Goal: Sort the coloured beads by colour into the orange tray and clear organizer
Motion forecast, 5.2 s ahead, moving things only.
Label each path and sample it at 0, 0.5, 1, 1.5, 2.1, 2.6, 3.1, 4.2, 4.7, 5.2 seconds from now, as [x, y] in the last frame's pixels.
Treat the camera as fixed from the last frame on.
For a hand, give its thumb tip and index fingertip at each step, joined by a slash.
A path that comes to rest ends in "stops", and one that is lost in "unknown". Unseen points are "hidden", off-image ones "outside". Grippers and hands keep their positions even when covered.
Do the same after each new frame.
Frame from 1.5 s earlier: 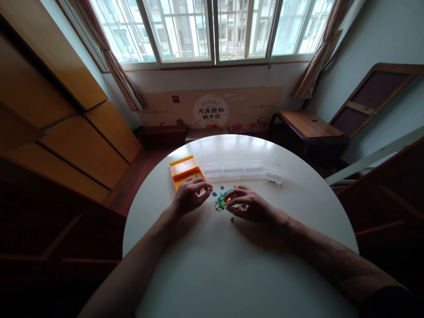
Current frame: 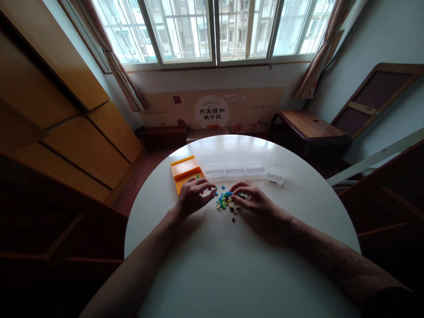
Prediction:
small green bead: hidden hidden hidden hidden [228, 201] [227, 201] [214, 188] hidden hidden hidden
left hand: [214, 189]/[214, 189] [201, 180]/[200, 179] [224, 209]/[223, 207] [224, 207]/[224, 208] [229, 205]/[227, 205] [228, 206]/[228, 202] [214, 189]/[213, 189] [219, 205]/[222, 203] [219, 205]/[222, 204] [227, 207]/[229, 204]
right hand: [233, 199]/[231, 199] [232, 213]/[229, 210] [233, 208]/[229, 207] [233, 208]/[229, 206] [229, 205]/[228, 204] [229, 204]/[229, 203] [230, 206]/[229, 205] [231, 209]/[230, 208] [231, 208]/[229, 207] [230, 204]/[228, 202]

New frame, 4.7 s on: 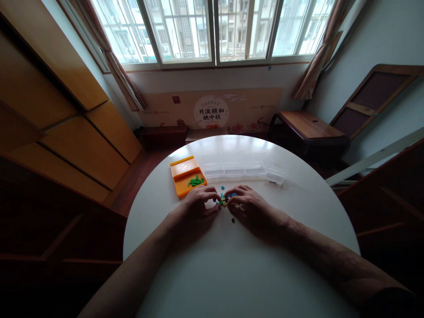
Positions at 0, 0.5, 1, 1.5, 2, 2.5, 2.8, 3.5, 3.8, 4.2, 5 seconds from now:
small green bead: hidden [228, 202] [221, 196] hidden hidden hidden hidden hidden hidden hidden hidden
small green bead: hidden hidden hidden hidden hidden [228, 200] [228, 202] [216, 190] hidden hidden hidden
left hand: [218, 206]/[221, 205] [227, 207]/[228, 204] [221, 199]/[223, 198] [194, 178]/[194, 178] [198, 181]/[197, 182] [225, 204]/[225, 202] [228, 205]/[228, 204] [215, 190]/[214, 192] [196, 178]/[195, 177] [204, 182]/[203, 183] [222, 204]/[224, 201]
right hand: [230, 208]/[228, 207] [229, 204]/[228, 203] [229, 206]/[230, 201] [233, 210]/[230, 208] [231, 206]/[229, 207] [230, 202]/[229, 201] [229, 204]/[229, 202] [232, 204]/[226, 202] [231, 204]/[223, 195] [231, 203]/[224, 198] [233, 203]/[229, 201]

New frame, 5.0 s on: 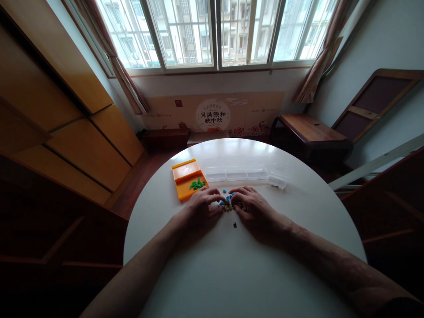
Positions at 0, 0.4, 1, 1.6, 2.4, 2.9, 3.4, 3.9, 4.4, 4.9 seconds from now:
small green bead: hidden hidden hidden hidden hidden hidden [231, 206] [231, 204] [221, 192] hidden
left hand: [224, 208]/[226, 205] [223, 208]/[225, 205] [227, 205]/[228, 204] [202, 183]/[202, 183] [222, 210]/[224, 207] [224, 210]/[225, 208] [230, 209]/[231, 207] [230, 207]/[231, 207] [221, 193]/[220, 194] [195, 180]/[194, 182]

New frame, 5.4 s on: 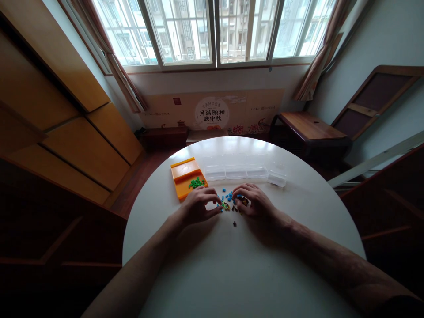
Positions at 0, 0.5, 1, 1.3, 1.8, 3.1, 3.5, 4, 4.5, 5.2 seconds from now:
left hand: [221, 206]/[219, 205] [223, 209]/[222, 208] [222, 207]/[223, 208] [223, 205]/[222, 206] [226, 207]/[226, 206] [196, 181]/[196, 182] [199, 182]/[198, 182] [222, 207]/[220, 206] stops
right hand: [236, 201]/[233, 200] [236, 200]/[235, 201] [236, 200]/[234, 201] [235, 202]/[234, 203] [230, 209]/[230, 208] [233, 206]/[232, 207] [235, 203]/[233, 204] stops

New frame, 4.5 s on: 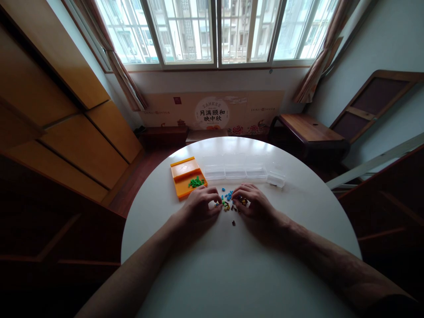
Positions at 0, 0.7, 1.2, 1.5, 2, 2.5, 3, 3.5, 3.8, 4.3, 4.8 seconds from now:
left hand: [221, 205]/[221, 206] [223, 204]/[222, 204] [230, 205]/[227, 205] [228, 205]/[229, 205] [228, 205]/[229, 205] [229, 206]/[229, 205] [196, 181]/[197, 181] [218, 202]/[219, 201] [226, 207]/[226, 206] stops

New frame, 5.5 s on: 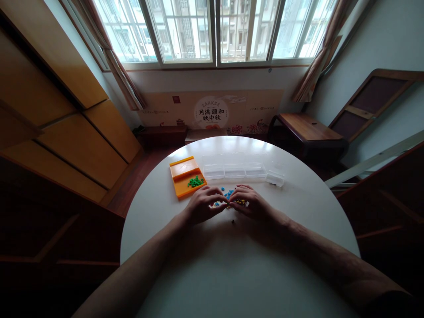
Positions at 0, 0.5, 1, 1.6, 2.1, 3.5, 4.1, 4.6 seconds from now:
small green bead: [228, 203] [219, 193] hidden hidden hidden hidden hidden hidden
left hand: [227, 205]/[228, 203] [218, 192]/[216, 191] [195, 179]/[193, 178] [222, 201]/[223, 200] [219, 201]/[221, 201] [226, 200]/[227, 200] stops

